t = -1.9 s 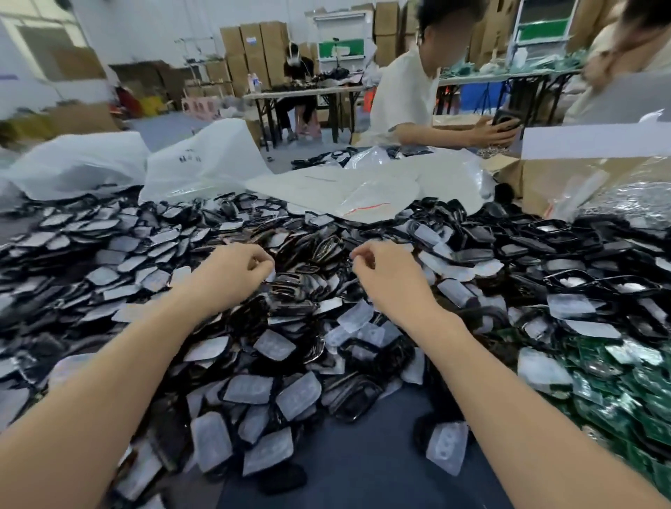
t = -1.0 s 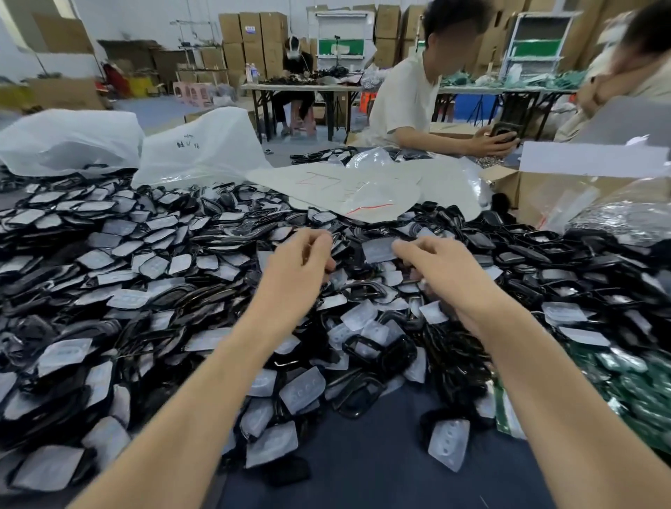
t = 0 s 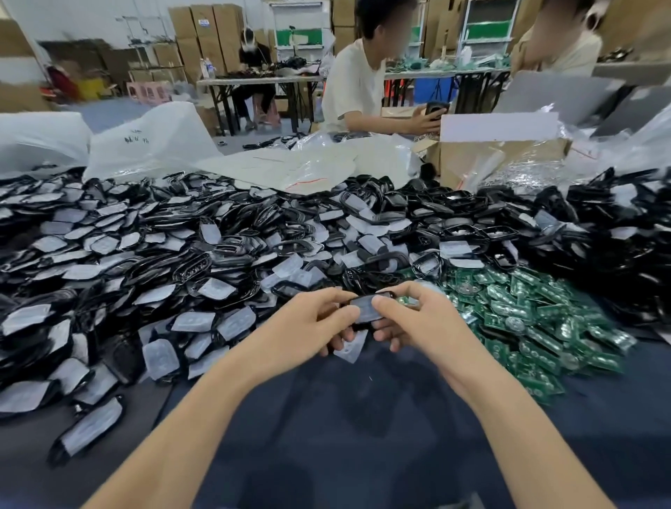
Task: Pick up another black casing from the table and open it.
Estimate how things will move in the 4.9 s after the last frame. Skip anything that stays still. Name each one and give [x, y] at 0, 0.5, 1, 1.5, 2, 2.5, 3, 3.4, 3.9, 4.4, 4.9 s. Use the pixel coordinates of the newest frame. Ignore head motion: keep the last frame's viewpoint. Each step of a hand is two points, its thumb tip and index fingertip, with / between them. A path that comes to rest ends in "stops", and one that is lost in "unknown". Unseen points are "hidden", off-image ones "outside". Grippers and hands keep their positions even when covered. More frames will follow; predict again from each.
black casing half with translucent button cover: [366, 309] [365, 319] [358, 372] stops
green circuit board: hidden hidden hidden hidden hidden hidden hidden hidden [398, 223] [368, 220] [349, 240]
black casing back shell: hidden hidden hidden hidden hidden hidden hidden hidden hidden [455, 207] [413, 222]
left hand: [356, 308]/[366, 302] [351, 314]/[365, 306] [352, 358]/[344, 364] [375, 284]/[373, 290] [411, 232]/[401, 224] [387, 235]/[387, 231] [461, 287]/[466, 269] [458, 304]/[453, 300] [381, 220]/[405, 213] [360, 215]/[363, 215] [351, 234]/[356, 221]
right hand: [374, 301]/[376, 303] [371, 312]/[374, 315] [406, 290]/[405, 304] [454, 253]/[447, 249] [444, 240]/[444, 228] [442, 239]/[440, 231] [490, 207]/[476, 199] [492, 208]/[481, 203] [463, 229]/[464, 231] [444, 201]/[447, 198] [405, 215]/[402, 211]

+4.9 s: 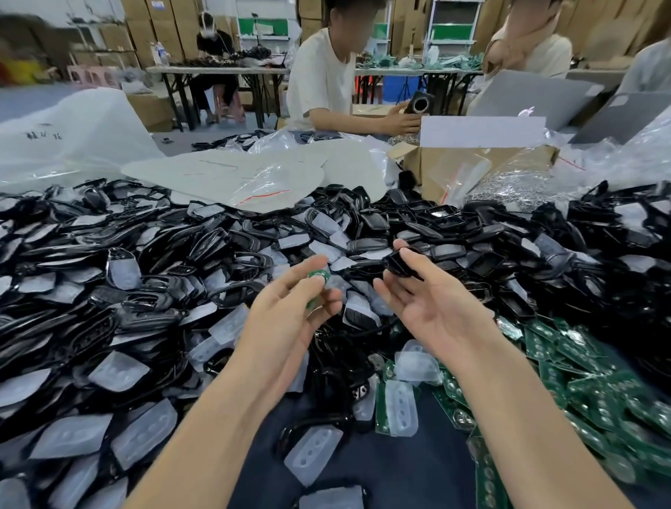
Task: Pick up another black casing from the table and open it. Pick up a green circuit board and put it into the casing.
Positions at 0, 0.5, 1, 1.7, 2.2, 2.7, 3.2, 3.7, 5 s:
black casing half with translucent button cover: [330, 500] [330, 500] [330, 500] [330, 500] [330, 500] [330, 500] [330, 500] [330, 507] [334, 277]
green circuit board: [317, 288] [348, 289] [330, 280] [330, 279] [324, 280] [333, 279] [373, 271] [370, 277] hidden
black casing back shell: [403, 262] [381, 271] [340, 295] [336, 272] [330, 272] [335, 274] [381, 268] [379, 274] [376, 297]
left hand: [320, 279]/[327, 262] [338, 280]/[338, 265] [321, 271]/[316, 260] [319, 273]/[313, 270] [317, 270]/[307, 266] [323, 275]/[319, 265] [327, 353]/[330, 356] outside/[340, 499] [333, 275]/[336, 299]
right hand: [391, 252]/[387, 247] [363, 273]/[364, 267] [344, 293]/[333, 258] [345, 288]/[341, 270] [338, 284]/[337, 267] [338, 284]/[341, 272] [370, 269]/[371, 272] [375, 270]/[360, 268] [349, 280]/[349, 279]

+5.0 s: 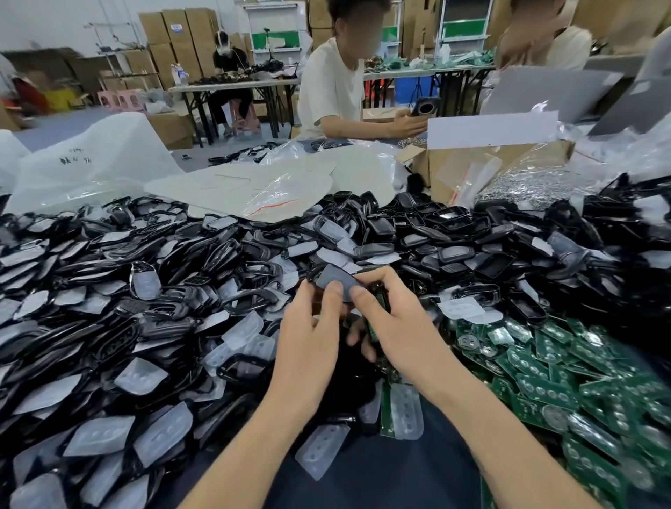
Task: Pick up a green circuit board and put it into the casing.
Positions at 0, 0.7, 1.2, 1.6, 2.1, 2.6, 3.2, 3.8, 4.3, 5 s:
black casing half with translucent button cover: [338, 283] [337, 299] [340, 303] [341, 297] [336, 288] [359, 285] stops
green circuit board: hidden [372, 296] [368, 303] [360, 301] [349, 287] hidden hidden hidden hidden hidden
black casing back shell: [379, 301] [373, 290] [370, 296] [361, 294] [348, 281] [365, 282] [368, 287] stops
left hand: [336, 282]/[340, 305] [336, 297]/[331, 266] [340, 301]/[337, 264] [347, 309]/[340, 266] [345, 302]/[331, 254] [336, 290]/[338, 281] [347, 296]/[369, 316] [350, 298]/[361, 313] [349, 301]/[360, 314] [344, 293]/[363, 309]
right hand: [352, 286]/[352, 285] [363, 283]/[357, 272] [359, 290]/[361, 282] [351, 292]/[354, 283] [345, 299]/[342, 267] [359, 285]/[358, 245] [364, 285]/[357, 254] [369, 273]/[355, 277] [364, 281]/[360, 263] [360, 284]/[352, 255]

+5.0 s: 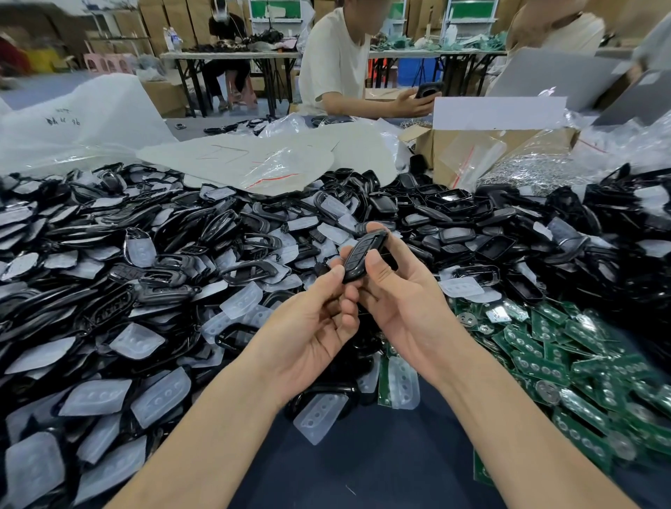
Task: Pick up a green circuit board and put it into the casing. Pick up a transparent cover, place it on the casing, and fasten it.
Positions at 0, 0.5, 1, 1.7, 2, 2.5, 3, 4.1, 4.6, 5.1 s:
black casing half with translucent button cover: [363, 255] [365, 258] [364, 263] [355, 261] [360, 261] [362, 253] [363, 264] [357, 260] [346, 259] [351, 256]
black casing back shell: [367, 260] [368, 263] [365, 269] [356, 267] [361, 266] [367, 258] [362, 257] [359, 265] [351, 265] [356, 260]
left hand: [348, 265]/[367, 282] [348, 264]/[366, 287] [354, 274]/[351, 264] [356, 271]/[350, 258] [353, 270]/[348, 268] [341, 259]/[368, 277] [338, 261]/[345, 270] [354, 274]/[356, 247] [321, 258]/[340, 252] [344, 267]/[347, 260]
right hand: [364, 257]/[356, 229] [368, 251]/[359, 240] [359, 255]/[362, 253] [370, 251]/[357, 245] [369, 252]/[351, 250] [358, 255]/[363, 222] [362, 262]/[358, 230] [377, 249]/[366, 225] [361, 253]/[353, 224] [366, 251]/[355, 225]

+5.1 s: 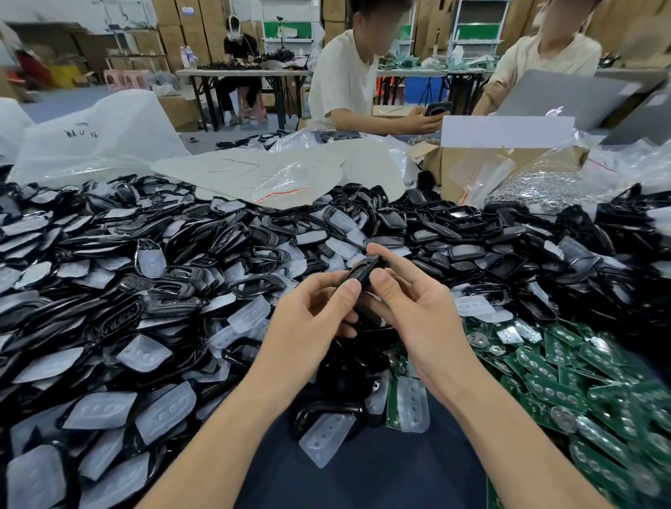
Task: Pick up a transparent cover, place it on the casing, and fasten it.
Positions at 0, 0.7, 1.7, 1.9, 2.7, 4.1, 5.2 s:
black casing half with translucent button cover: [361, 273] [372, 265] [360, 273] [363, 273] [362, 274] [353, 276] [355, 284]
black casing back shell: [366, 277] [374, 273] [362, 279] [365, 279] [364, 280] [354, 282] [359, 290]
left hand: [353, 283]/[357, 276] [338, 277]/[356, 263] [353, 286]/[347, 276] [353, 288]/[348, 280] [352, 287]/[349, 274] [357, 288]/[349, 270] [341, 281]/[349, 263]
right hand: [376, 268]/[365, 242] [393, 261]/[375, 240] [379, 266]/[363, 264] [377, 267]/[362, 265] [382, 265]/[357, 270] [374, 265]/[356, 262] [383, 266]/[369, 263]

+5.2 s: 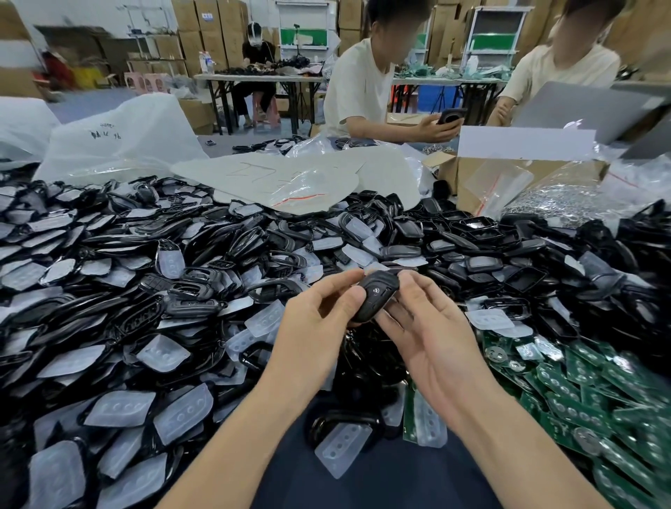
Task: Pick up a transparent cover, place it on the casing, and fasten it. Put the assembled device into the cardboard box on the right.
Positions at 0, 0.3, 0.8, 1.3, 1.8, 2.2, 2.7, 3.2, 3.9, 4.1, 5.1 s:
black casing half with translucent button cover: [374, 293] [375, 287] [370, 291] [372, 290] [377, 286] outside hidden hidden hidden hidden hidden
black casing back shell: [379, 299] [377, 293] [373, 287] [374, 288] [380, 282] outside hidden hidden hidden hidden hidden
left hand: [360, 289]/[369, 271] [363, 295]/[375, 278] [379, 291]/[394, 271] [367, 294]/[388, 276] [383, 281]/[400, 268] [648, 286]/outside unknown
right hand: [403, 277]/[389, 273] [397, 286]/[397, 284] [387, 288]/[395, 292] [378, 291]/[390, 297] [393, 285]/[402, 289] outside unknown

